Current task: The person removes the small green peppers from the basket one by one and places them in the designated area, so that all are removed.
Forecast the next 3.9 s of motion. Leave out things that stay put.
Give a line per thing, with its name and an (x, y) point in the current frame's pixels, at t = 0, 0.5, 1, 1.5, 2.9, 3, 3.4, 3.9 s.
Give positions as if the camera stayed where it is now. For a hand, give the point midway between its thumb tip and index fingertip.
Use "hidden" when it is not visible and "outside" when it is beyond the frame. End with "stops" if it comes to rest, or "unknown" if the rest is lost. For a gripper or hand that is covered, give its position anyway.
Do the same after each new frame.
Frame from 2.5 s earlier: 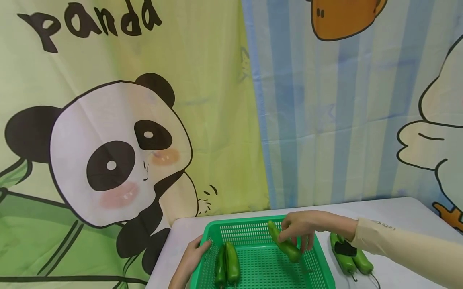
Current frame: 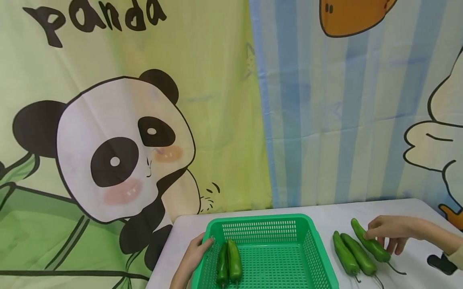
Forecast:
right hand: (367, 236) (369, 245) (368, 245) (367, 241) (344, 216) (340, 215) (325, 211) (304, 211)

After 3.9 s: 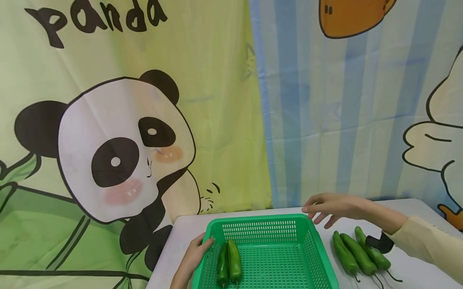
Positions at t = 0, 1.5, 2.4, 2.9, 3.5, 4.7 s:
green pepper: (234, 261) (234, 261) (234, 261) (235, 263) (235, 264) (260, 254)
right hand: (304, 210) (243, 253) (231, 258) (231, 260) (232, 262) (255, 251)

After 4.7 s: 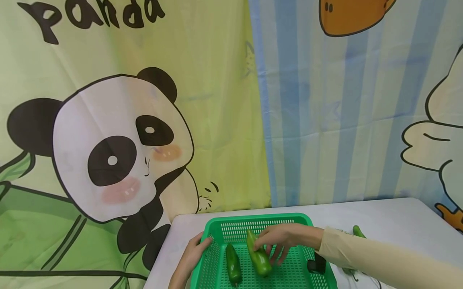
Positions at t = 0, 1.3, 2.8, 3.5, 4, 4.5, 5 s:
green pepper: (258, 254) (322, 236) (387, 244) (388, 250) (386, 250) (384, 247) (384, 247)
right hand: (253, 250) (323, 231) (381, 237) (382, 243) (380, 244) unknown

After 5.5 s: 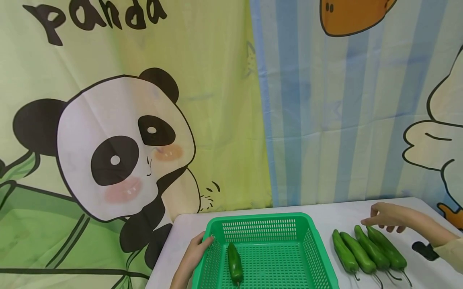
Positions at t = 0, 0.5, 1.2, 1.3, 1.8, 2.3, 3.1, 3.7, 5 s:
right hand: (366, 226) (336, 218) (292, 220) (286, 223) (256, 241) (237, 253) (229, 263) (227, 266) (234, 258)

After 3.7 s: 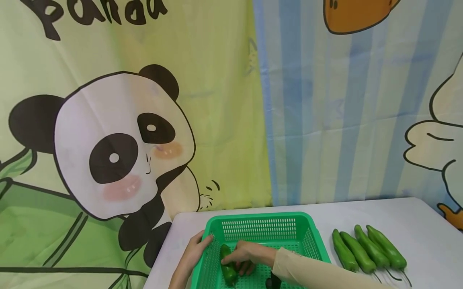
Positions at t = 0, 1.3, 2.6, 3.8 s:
dark green pepper: (228, 265) (237, 260) (304, 235) (371, 234)
right hand: (226, 265) (234, 258) (305, 231) (370, 230)

